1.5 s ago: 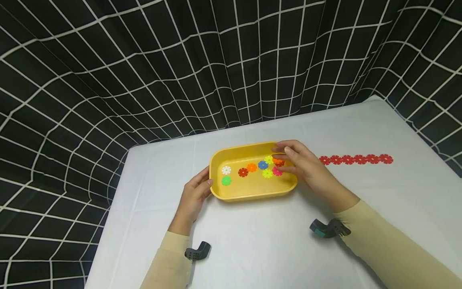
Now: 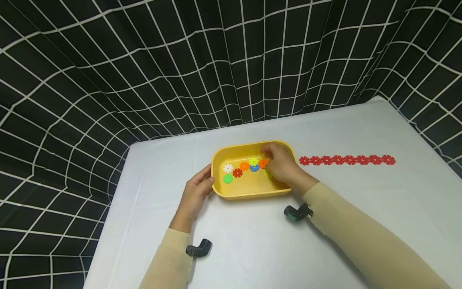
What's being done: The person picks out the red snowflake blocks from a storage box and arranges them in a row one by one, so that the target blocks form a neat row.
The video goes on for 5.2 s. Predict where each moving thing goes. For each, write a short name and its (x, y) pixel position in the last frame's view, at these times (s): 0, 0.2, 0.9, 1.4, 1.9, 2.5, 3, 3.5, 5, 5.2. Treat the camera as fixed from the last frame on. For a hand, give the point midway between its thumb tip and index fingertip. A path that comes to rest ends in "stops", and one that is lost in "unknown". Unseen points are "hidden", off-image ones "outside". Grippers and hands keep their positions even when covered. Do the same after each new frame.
red snowflake block: hidden hidden (260, 170) (257, 165) (255, 160) (263, 155) (284, 150) (304, 154) (374, 144) (382, 145)
orange snowflake block: (264, 164) (263, 165) (254, 161) (246, 169) stops
right hand: (269, 159) (268, 164) (262, 163) (261, 160) (260, 158) (268, 152) (289, 147) (309, 150) (377, 140) (386, 141)

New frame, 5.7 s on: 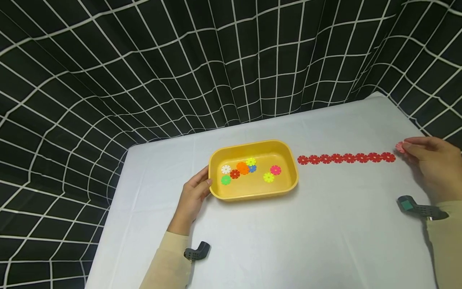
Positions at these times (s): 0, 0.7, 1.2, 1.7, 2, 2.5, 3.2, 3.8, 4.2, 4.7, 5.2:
red snowflake block: (401, 148) (401, 155) stops
right hand: (409, 141) (413, 150) (412, 149) (416, 143) (417, 137) (399, 134) (355, 140) (327, 151) (308, 161) (272, 165) (241, 156)

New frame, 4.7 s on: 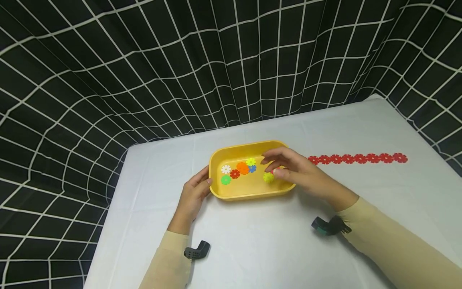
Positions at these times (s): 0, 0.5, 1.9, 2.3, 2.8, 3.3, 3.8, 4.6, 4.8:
red snowflake block: (235, 174) (235, 174) (234, 173) (234, 173) (235, 171) (234, 164) (237, 162) (258, 152) (266, 150)
right hand: (272, 165) (242, 155) (236, 171) (237, 173) (238, 173) (237, 166) (240, 163) (264, 151) (272, 148)

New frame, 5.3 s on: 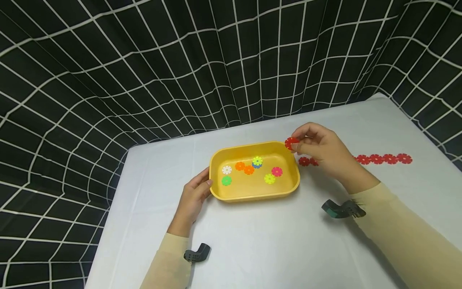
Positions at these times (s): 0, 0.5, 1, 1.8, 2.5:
red snowflake block: (292, 144) (325, 140) (354, 140) (400, 142) hidden
right hand: (297, 142) (329, 137) (359, 138) (404, 136) unknown

